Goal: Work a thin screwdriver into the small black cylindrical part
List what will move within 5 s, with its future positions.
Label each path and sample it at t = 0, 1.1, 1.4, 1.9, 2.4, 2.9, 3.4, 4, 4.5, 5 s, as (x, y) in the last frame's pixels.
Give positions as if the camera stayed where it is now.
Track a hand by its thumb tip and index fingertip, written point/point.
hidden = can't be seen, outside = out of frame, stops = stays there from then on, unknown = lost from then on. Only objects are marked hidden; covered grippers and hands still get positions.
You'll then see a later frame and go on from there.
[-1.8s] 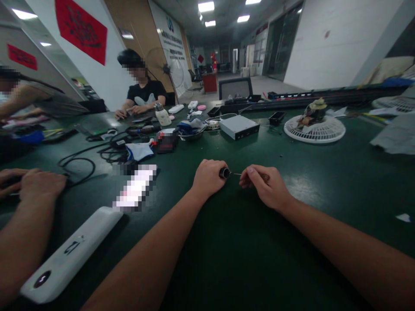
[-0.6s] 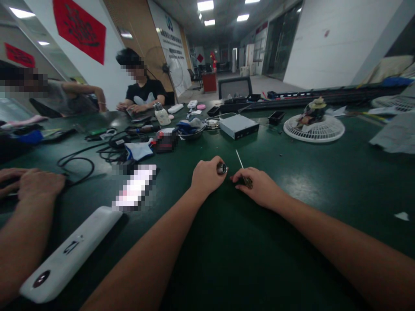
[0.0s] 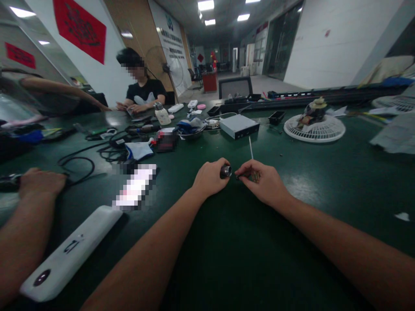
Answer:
small black cylindrical part: (225, 172) (230, 180) (230, 177) (230, 177) (226, 173) (222, 168) (223, 172) stops
thin screwdriver with amber handle: (253, 162) (248, 166) (250, 165) (249, 168) (246, 168) (246, 174) (249, 177) stops
left hand: (227, 176)/(229, 168) (234, 184)/(235, 180) (236, 182)/(235, 177) (236, 183)/(235, 177) (230, 176)/(230, 171) (226, 169)/(225, 167) (228, 171)/(229, 170) stops
right hand: (242, 178)/(237, 174) (242, 181)/(237, 181) (239, 179)/(239, 179) (241, 180)/(241, 180) (238, 175)/(231, 165) (245, 173)/(234, 175) (245, 174)/(237, 182) (245, 173)/(238, 182) (245, 172)/(237, 181) (244, 173)/(241, 184)

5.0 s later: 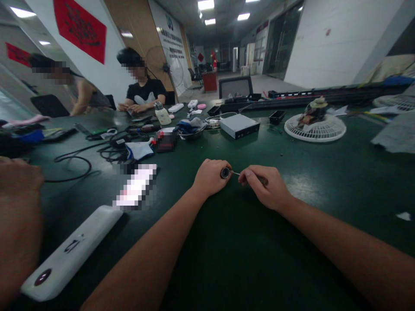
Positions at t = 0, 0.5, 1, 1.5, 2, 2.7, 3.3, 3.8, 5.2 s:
right hand: (244, 173)/(241, 183) (243, 174)/(242, 185) (242, 175)/(239, 183) (241, 177)/(238, 184) (240, 179)/(237, 186) (243, 173)/(242, 187) (239, 178)/(237, 186) (239, 179)/(236, 188) (240, 179)/(238, 192)

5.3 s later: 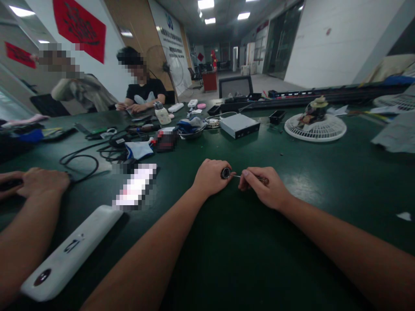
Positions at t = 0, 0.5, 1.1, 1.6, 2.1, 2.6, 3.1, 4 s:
thin screwdriver with amber handle: (251, 178) (248, 176) (251, 175) (245, 180) (245, 166) (246, 169) (255, 167) (251, 169)
left hand: (234, 174)/(230, 172) (234, 174)/(229, 172) (235, 175)/(230, 173) (232, 174)/(229, 174) (226, 169)/(225, 169) (225, 169)/(223, 170) (228, 169)/(222, 169) (234, 173)/(224, 171)
right hand: (242, 173)/(242, 188) (241, 174)/(239, 186) (244, 168)/(241, 184) (237, 178)/(234, 188) (240, 175)/(236, 170) (243, 177)/(237, 177) (255, 176)/(250, 171) (245, 180)/(246, 174)

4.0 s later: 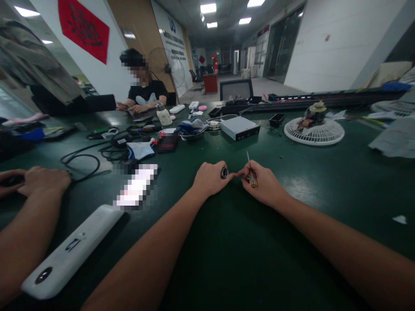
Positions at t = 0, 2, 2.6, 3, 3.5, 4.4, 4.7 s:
small black cylindrical part: (224, 173) (257, 204) (217, 168) (222, 170) (226, 172) (220, 171) (220, 171)
thin screwdriver with amber handle: (251, 171) (254, 165) (245, 159) stops
left hand: (234, 174)/(225, 172) (264, 191)/(255, 192) (216, 174)/(220, 165) (222, 175)/(227, 169) (226, 175)/(232, 168) (223, 174)/(223, 171) (225, 174)/(223, 172)
right hand: (245, 181)/(247, 176) (247, 171)/(248, 168) (232, 166)/(241, 162) (232, 167)/(242, 162) (233, 167)/(242, 161) (246, 144)/(239, 160) (240, 149)/(236, 163)

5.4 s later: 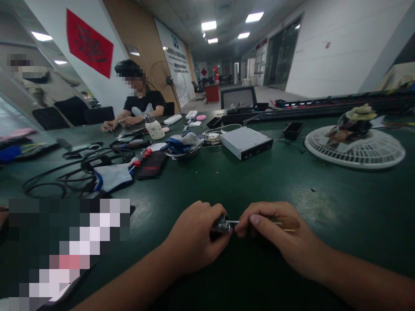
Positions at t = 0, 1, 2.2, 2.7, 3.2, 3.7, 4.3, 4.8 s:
small black cylindrical part: (221, 225) (221, 226) (224, 230) (223, 223) (224, 218) (228, 229) (230, 234) (232, 241)
thin screwdriver with amber handle: (263, 223) (250, 222) (264, 219) (262, 218) (266, 215) (269, 214) (266, 216) (261, 215)
left hand: (226, 234)/(223, 229) (226, 233)/(224, 228) (229, 235)/(229, 222) (229, 233)/(230, 219) (231, 230)/(231, 216) (237, 245)/(239, 226) (238, 244)/(241, 224) (240, 248)/(246, 230)
right hand: (247, 218)/(238, 235) (246, 232)/(231, 231) (248, 236)/(251, 234) (241, 239)/(255, 230) (244, 227)/(260, 227) (244, 229)/(264, 225) (245, 232)/(260, 227) (241, 237)/(254, 227)

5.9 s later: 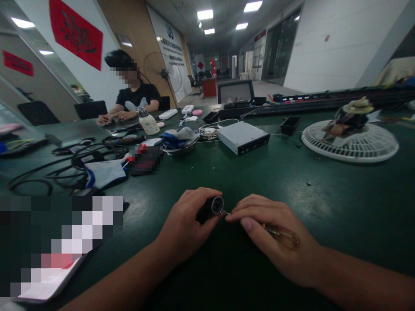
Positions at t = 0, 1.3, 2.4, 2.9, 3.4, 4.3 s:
small black cylindrical part: (213, 207) (214, 212) (213, 212) (212, 207) (222, 226) (210, 207)
thin screwdriver with amber handle: (263, 226) (260, 227) (266, 224) (248, 217) (256, 209) (259, 209)
tiny round metal insert: (217, 206) (221, 210) (227, 220) (229, 222) (230, 225) (218, 205)
left hand: (216, 212)/(221, 198) (216, 215)/(223, 203) (213, 212)/(224, 202) (214, 212)/(222, 196) (229, 229)/(237, 215) (217, 211)/(218, 199)
right hand: (240, 223)/(221, 224) (241, 224)/(220, 215) (244, 214)/(232, 218) (239, 227)/(235, 227) (239, 223)/(241, 220) (257, 211)/(233, 193)

